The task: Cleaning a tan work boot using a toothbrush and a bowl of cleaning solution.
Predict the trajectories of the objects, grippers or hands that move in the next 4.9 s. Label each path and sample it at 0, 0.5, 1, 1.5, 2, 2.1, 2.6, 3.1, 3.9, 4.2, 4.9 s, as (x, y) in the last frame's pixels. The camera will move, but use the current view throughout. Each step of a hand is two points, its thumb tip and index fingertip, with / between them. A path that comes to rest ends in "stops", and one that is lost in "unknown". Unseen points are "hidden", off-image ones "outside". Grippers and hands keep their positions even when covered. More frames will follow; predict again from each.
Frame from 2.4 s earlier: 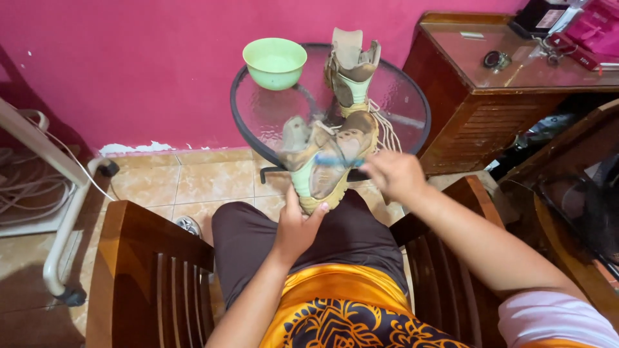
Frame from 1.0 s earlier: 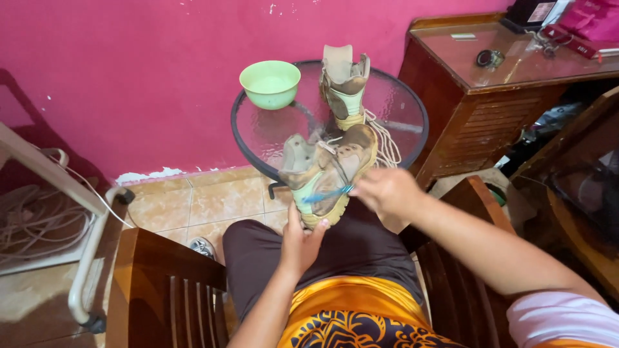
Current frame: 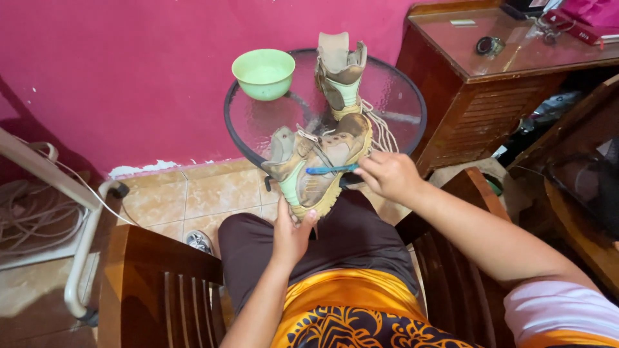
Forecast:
tan work boot: (319, 164) (315, 163) (305, 165) (289, 164) (298, 173) (301, 176) (303, 174) (301, 167) (291, 167) (283, 165) (284, 166)
blue toothbrush: (335, 169) (328, 190) (356, 136) (309, 67) (281, 68) (284, 70) (284, 55) (337, 109) (337, 154) (326, 157) (338, 151)
left hand: (315, 206)/(288, 182) (310, 208)/(287, 186) (291, 203)/(277, 188) (271, 212)/(262, 194) (268, 211)/(262, 196) (273, 215)/(262, 197) (281, 208)/(273, 193) (289, 196)/(271, 182) (282, 196)/(272, 188) (274, 197)/(274, 192) (278, 200)/(278, 192)
right hand: (357, 172)/(363, 168) (351, 187)/(351, 180) (379, 144)/(380, 139) (346, 77)/(340, 72) (290, 53)/(290, 58) (294, 56)/(294, 63) (307, 53)/(301, 55) (358, 128)/(352, 133) (357, 169)/(352, 159) (351, 175)/(344, 164) (365, 167)/(359, 161)

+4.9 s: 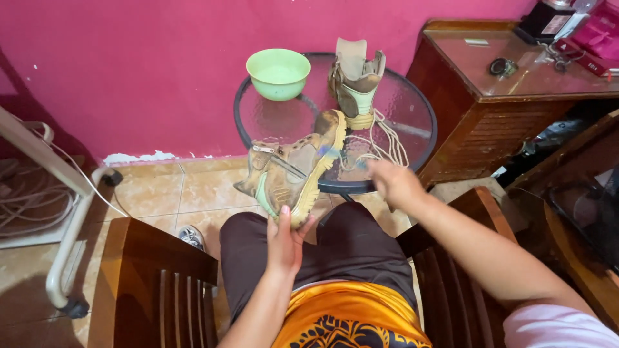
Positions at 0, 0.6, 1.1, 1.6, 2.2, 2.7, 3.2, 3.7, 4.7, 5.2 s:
tan work boot: (292, 169) (296, 168) (308, 174) (304, 172) (309, 174) (306, 171) (304, 172) stops
blue toothbrush: (346, 159) (333, 176) (342, 159) (334, 176) (341, 177) (350, 160) (334, 177) (350, 151) (340, 173) (354, 154)
left hand: (283, 204)/(283, 196) (298, 210)/(285, 195) (308, 210)/(284, 190) (305, 210)/(285, 192) (313, 216)/(288, 195) (305, 211)/(289, 198) (304, 215)/(291, 204) (299, 212)/(295, 206) (300, 210)/(296, 206) (304, 210)/(299, 206)
right hand: (372, 177)/(367, 170) (365, 188)/(359, 182) (370, 182)/(366, 175) (367, 193)/(363, 185) (377, 198)/(369, 191) (376, 178)/(372, 169) (367, 190)/(359, 181) (376, 170)/(373, 161) (367, 187)/(360, 176) (370, 173)/(367, 164)

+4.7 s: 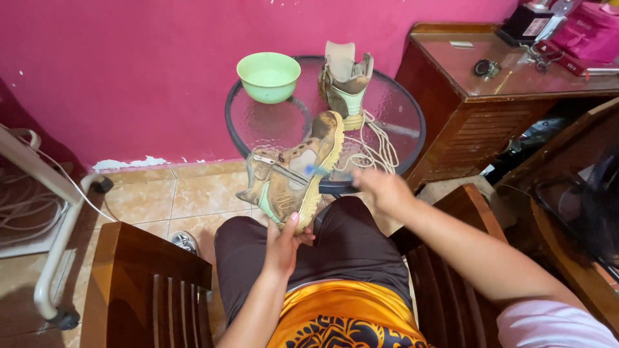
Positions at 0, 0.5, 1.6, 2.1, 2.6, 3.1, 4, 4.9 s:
blue toothbrush: (333, 175) (346, 156) (334, 174) (335, 165) (341, 162) (333, 169) (348, 153) (328, 184)
left hand: (294, 213)/(290, 209) (298, 213)/(293, 209) (300, 213)/(287, 201) (299, 212)/(285, 200) (298, 212)/(283, 198) (303, 212)/(287, 199) (305, 212)/(282, 193) (295, 212)/(283, 200)
right hand: (360, 188)/(353, 177) (363, 174)/(359, 165) (366, 189)/(361, 180) (356, 181)/(353, 173) (366, 177)/(363, 171) (353, 184)/(349, 177) (369, 169)/(365, 162) (355, 196)/(350, 189)

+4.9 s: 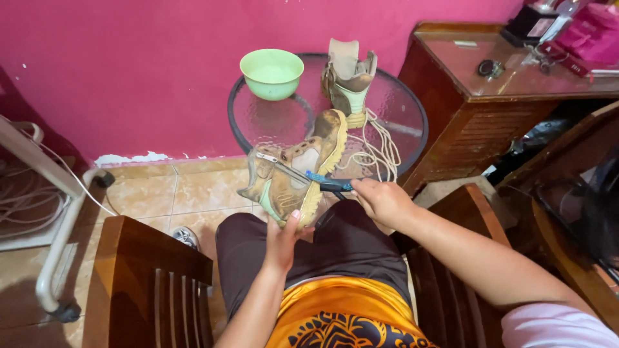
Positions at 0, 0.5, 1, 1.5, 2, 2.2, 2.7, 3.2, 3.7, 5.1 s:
tan work boot: (295, 171) (293, 175) (272, 168) (281, 169) (274, 166) (288, 168) (296, 171) stops
blue toothbrush: (331, 182) (356, 134) (291, 53) (298, 73) (297, 60) (312, 73) (354, 149) (354, 155) (361, 141) (354, 142)
left hand: (297, 209)/(286, 197) (290, 210)/(281, 199) (265, 211)/(256, 197) (263, 205)/(254, 191) (264, 201)/(256, 189) (276, 189)/(256, 197) (284, 201)/(263, 190) (298, 205)/(271, 190) (299, 206)/(273, 186) (299, 198)/(272, 181)
right hand: (357, 194)/(353, 188) (377, 154)/(374, 147) (318, 61)/(323, 61) (312, 63)/(310, 68) (318, 64)/(315, 77) (338, 93)/(337, 100) (377, 169)/(369, 156) (385, 178)/(371, 163) (396, 166)/(383, 154) (385, 166)/(376, 156)

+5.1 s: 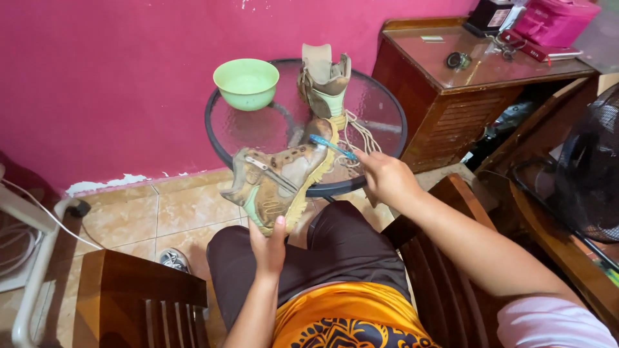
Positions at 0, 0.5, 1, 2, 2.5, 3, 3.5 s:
blue toothbrush: (334, 147) (307, 186) (324, 158) (329, 160) (330, 169) (328, 167) (335, 163)
left hand: (286, 210)/(256, 195) (289, 210)/(260, 194) (279, 211)/(256, 200) (279, 211)/(267, 204) (277, 211)/(269, 207) (276, 213)/(266, 208) (278, 211)/(264, 206)
right hand: (367, 168)/(357, 158) (346, 201)/(331, 189) (353, 180)/(344, 167) (360, 180)/(348, 165) (364, 189)/(350, 175) stops

